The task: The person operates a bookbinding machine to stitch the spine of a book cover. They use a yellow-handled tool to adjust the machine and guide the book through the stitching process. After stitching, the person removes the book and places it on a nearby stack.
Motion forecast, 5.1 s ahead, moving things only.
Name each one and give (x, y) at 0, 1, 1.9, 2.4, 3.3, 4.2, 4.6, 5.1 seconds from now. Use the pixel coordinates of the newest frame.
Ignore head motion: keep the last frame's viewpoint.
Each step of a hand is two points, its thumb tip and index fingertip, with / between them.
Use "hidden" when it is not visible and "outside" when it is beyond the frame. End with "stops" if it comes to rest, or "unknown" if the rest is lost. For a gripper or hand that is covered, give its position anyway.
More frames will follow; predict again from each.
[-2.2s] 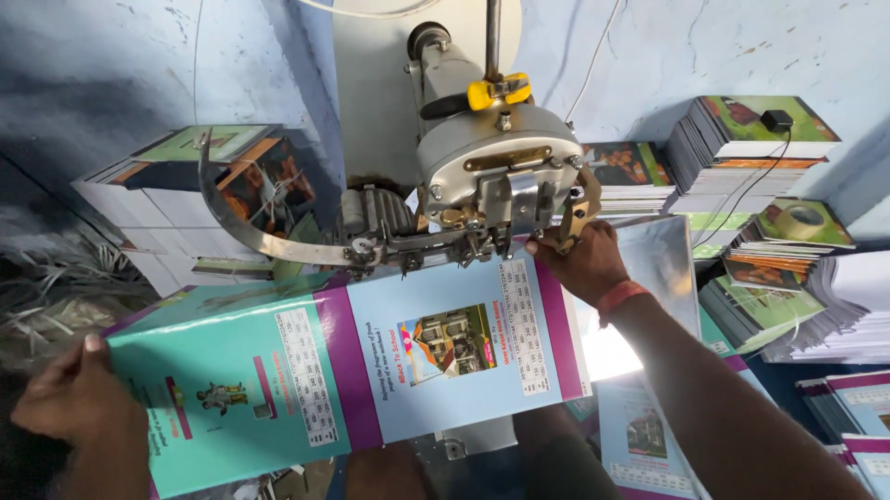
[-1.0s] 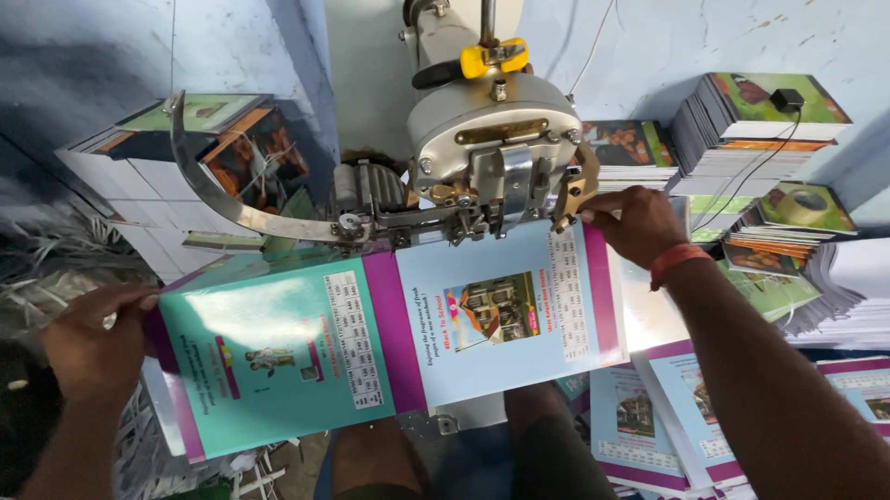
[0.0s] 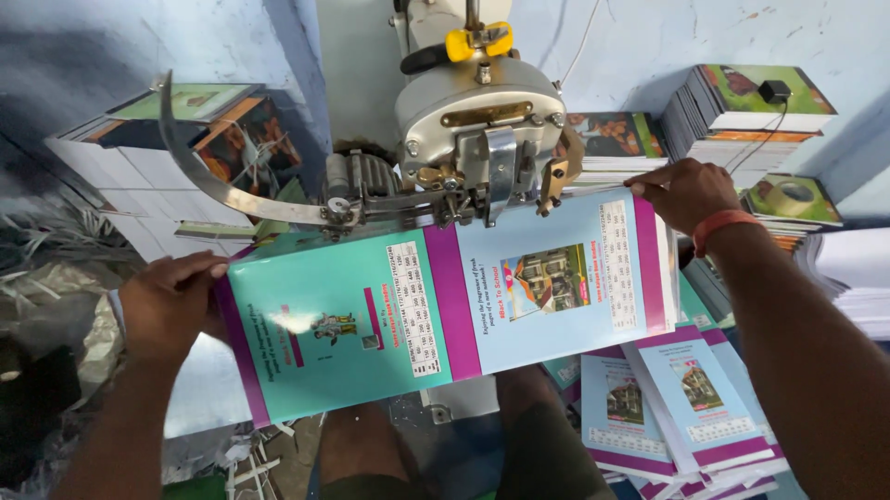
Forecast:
teal, blue and purple covered book: (451, 303) (532, 283) (639, 264) (723, 257) (703, 355) stops
left hand: (220, 264)/(219, 253) (307, 253)/(312, 241) (454, 260)/(433, 224) (420, 290)/(406, 239) (317, 371)/(301, 324) outside outside outside
right hand: (631, 187)/(627, 185) (554, 211)/(547, 210) (657, 187)/(648, 184) (721, 205)/(744, 184) (741, 203)/(748, 193) (396, 355)/(385, 342) (405, 371)/(392, 355) outside/(93, 492)

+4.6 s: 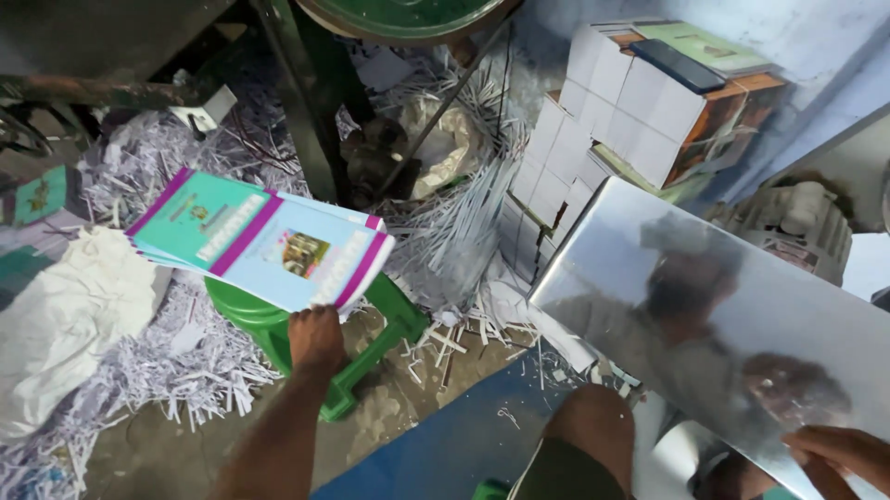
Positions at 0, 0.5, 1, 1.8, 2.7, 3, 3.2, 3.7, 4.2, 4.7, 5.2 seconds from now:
teal, blue and purple covered book: (253, 239) (421, 315) (669, 468) outside (714, 481) (707, 468) (671, 428) (522, 293) (726, 305) (746, 345) (754, 344)
left hand: (334, 321)/(332, 307) (478, 349)/(492, 333) (815, 499)/(806, 432) (753, 499)/(777, 431) (500, 360)/(499, 349) (515, 372)/(507, 351) (423, 270)/(398, 239) unknown
right hand: (755, 448)/(756, 422) (611, 437)/(625, 339) outside outside outside outside outside (808, 473)/(744, 443) outside outside outside

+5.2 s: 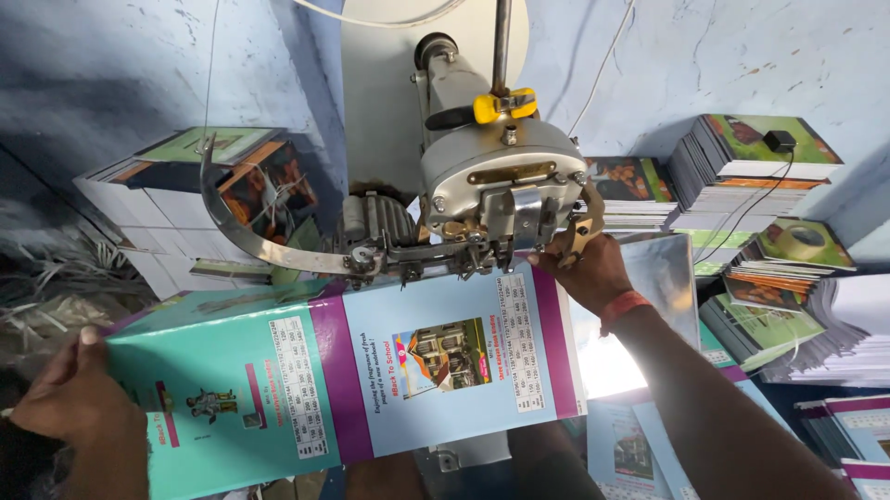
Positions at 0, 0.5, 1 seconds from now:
left hand: (82, 313)/(74, 308) (84, 323)/(54, 317) (79, 320)/(59, 318)

